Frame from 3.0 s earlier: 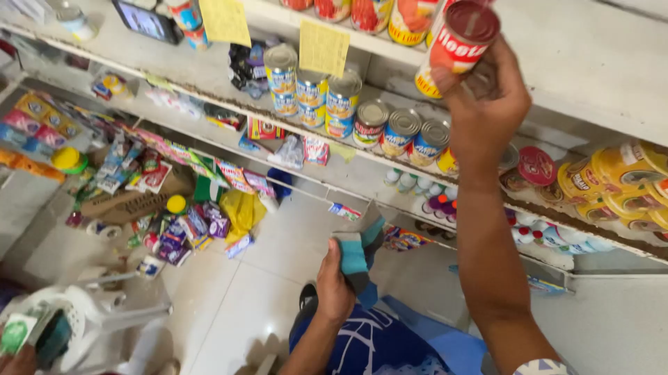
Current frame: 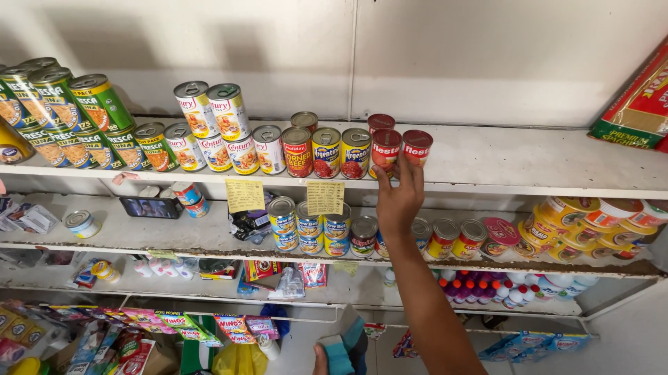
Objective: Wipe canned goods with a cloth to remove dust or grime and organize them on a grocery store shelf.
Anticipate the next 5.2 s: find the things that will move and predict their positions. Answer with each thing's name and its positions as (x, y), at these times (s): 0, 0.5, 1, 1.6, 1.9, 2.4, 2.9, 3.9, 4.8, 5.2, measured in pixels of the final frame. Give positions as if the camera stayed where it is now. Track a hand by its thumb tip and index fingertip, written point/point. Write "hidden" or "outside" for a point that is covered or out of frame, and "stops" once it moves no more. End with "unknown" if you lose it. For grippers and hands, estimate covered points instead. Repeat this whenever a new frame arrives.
red Fiesta can: (414, 152) (413, 155) (426, 186) (426, 186) (426, 186) (426, 186) (426, 186) (426, 186) (426, 186) hidden
teal and grey cloth: hidden hidden (382, 364) outside outside outside outside outside outside outside
right hand: (372, 164)/(399, 149) (387, 172)/(410, 158) (438, 268)/(458, 249) outside outside outside outside outside outside/(562, 373) outside

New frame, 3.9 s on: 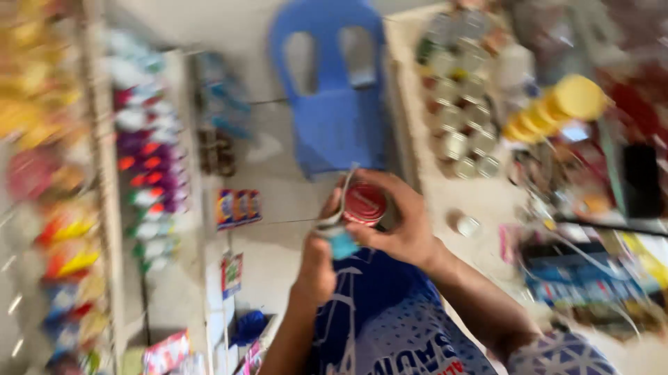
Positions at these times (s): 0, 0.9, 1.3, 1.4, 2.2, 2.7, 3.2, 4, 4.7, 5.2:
red Fiesta can: (365, 205) outside outside outside outside outside outside outside outside outside
teal and grey cloth: (337, 227) outside outside outside outside outside outside outside outside outside
left hand: (318, 241)/(333, 193) outside outside outside outside outside outside outside outside outside
right hand: (354, 231)/(367, 178) outside outside outside outside (149, 351)/(104, 344) (147, 370)/(103, 358) (157, 367)/(106, 360) outside outside

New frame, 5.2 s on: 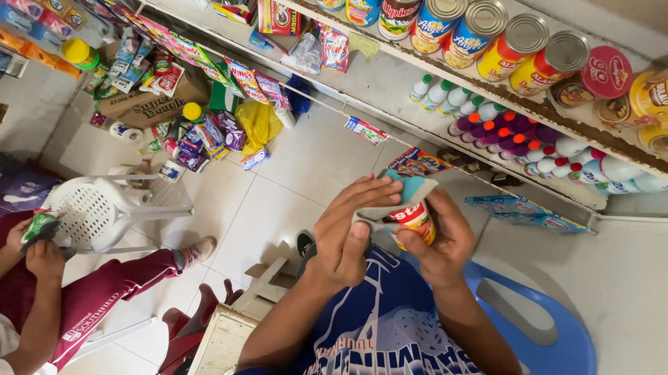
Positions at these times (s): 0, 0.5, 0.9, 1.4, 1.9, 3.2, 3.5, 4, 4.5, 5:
red Fiesta can: (413, 222) (423, 222) (428, 223) (428, 223) (429, 225) (420, 216) (418, 216) (416, 214) stops
teal and grey cloth: (395, 200) (402, 199) (412, 200) (411, 201) (414, 203) (399, 196) (397, 196) (392, 196) stops
left hand: (361, 218)/(398, 193) (377, 210)/(409, 186) (387, 208)/(421, 185) (379, 216)/(417, 192) (380, 220)/(418, 199) (377, 203)/(405, 184) (374, 202)/(403, 184) (370, 202)/(399, 184) stops
right hand: (402, 234)/(422, 187) (413, 238)/(434, 192) (417, 238)/(436, 193) (410, 238)/(437, 195) (406, 237)/(433, 194) (403, 232)/(428, 188) (401, 232)/(426, 189) (399, 231)/(423, 188) stops

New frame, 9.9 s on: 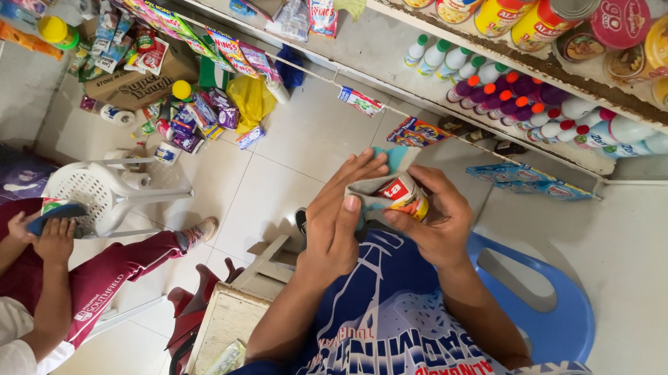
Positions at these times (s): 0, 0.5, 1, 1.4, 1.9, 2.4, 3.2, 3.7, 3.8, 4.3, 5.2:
left hand: (356, 194)/(389, 169) (358, 193)/(389, 167) (359, 194)/(392, 169) (359, 195)/(391, 170) (359, 192)/(389, 166) (359, 192)/(390, 167) (357, 192)/(387, 163) (353, 196)/(383, 165) (354, 200)/(385, 167) (347, 205)/(381, 180) (356, 209)/(390, 182)

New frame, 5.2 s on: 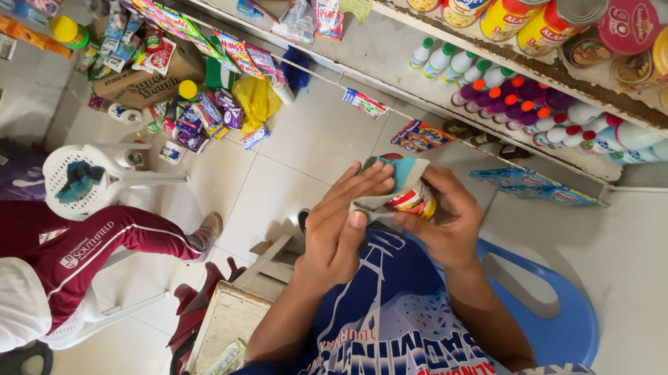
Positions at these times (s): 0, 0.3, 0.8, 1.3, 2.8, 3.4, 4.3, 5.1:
red Fiesta can: (411, 197) (412, 200) (409, 199) (400, 202) (399, 211) (401, 203) (373, 209) (380, 203)
teal and grey cloth: (390, 185) (387, 183) (383, 183) (375, 185) (374, 195) (375, 190) (340, 190) (337, 206)
left hand: (358, 210)/(392, 183) (359, 207)/(390, 178) (356, 209)/(387, 175) (347, 209)/(378, 174) (342, 225)/(378, 187) (347, 219)/(378, 181) (316, 212)/(345, 177) (306, 231)/(340, 199)
right hand: (389, 220)/(413, 170) (392, 222)/(416, 172) (389, 221)/(413, 171) (378, 225)/(399, 173) (374, 232)/(394, 180) (377, 222)/(400, 174) (347, 230)/(377, 182) (354, 228)/(390, 182)

